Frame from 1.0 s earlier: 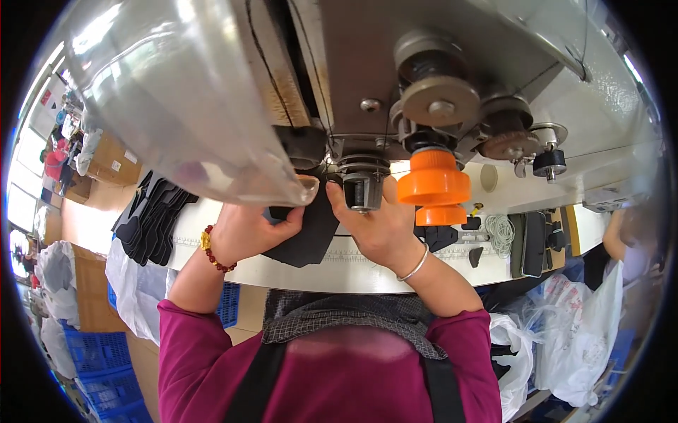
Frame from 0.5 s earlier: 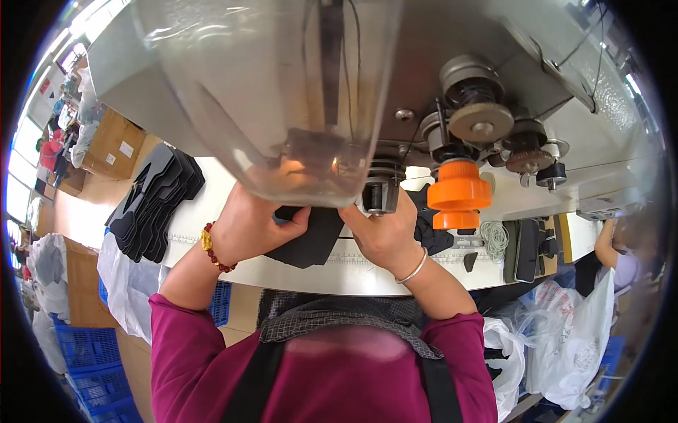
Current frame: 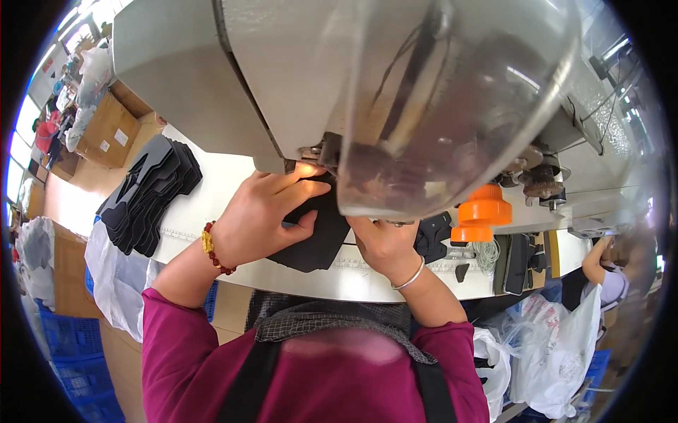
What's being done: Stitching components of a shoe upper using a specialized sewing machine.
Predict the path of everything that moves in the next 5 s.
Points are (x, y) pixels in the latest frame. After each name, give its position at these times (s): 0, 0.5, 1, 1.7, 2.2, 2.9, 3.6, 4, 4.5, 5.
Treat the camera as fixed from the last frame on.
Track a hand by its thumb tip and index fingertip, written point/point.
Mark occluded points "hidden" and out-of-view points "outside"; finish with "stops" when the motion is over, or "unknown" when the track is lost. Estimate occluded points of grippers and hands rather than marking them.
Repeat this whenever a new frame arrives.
left hand: (307, 215)/(323, 191) (311, 214)/(326, 190) (312, 215)/(326, 191) (315, 214)/(327, 190) (316, 212)/(327, 187) (319, 210)/(329, 186) (319, 214)/(331, 184) (320, 215)/(330, 184) (331, 265)/(335, 191) (307, 254)/(335, 187)
right hand: (347, 214)/(343, 201) (354, 213)/(349, 202) (363, 212)/(342, 193) (370, 213)/(346, 194) (372, 212)/(343, 189) (359, 203)/(352, 202) (363, 208)/(344, 193) (370, 211)/(344, 188) (478, 256)/(489, 250) (641, 194)/(639, 185)

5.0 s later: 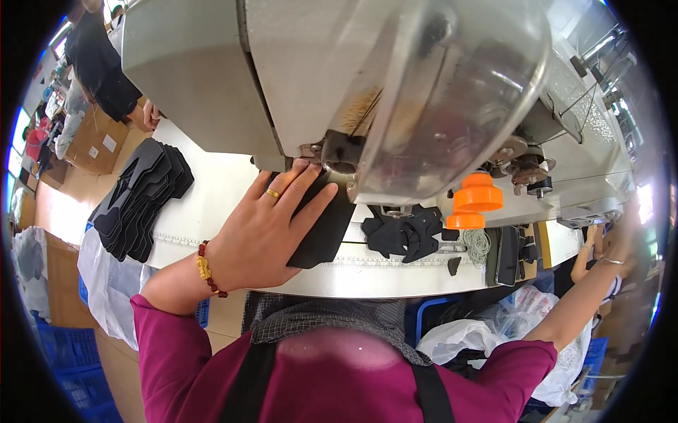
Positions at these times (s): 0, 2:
left hand: (302, 253)/(328, 186) (289, 260)/(321, 188)
right hand: (629, 184)/(626, 175) (632, 203)/(627, 193)

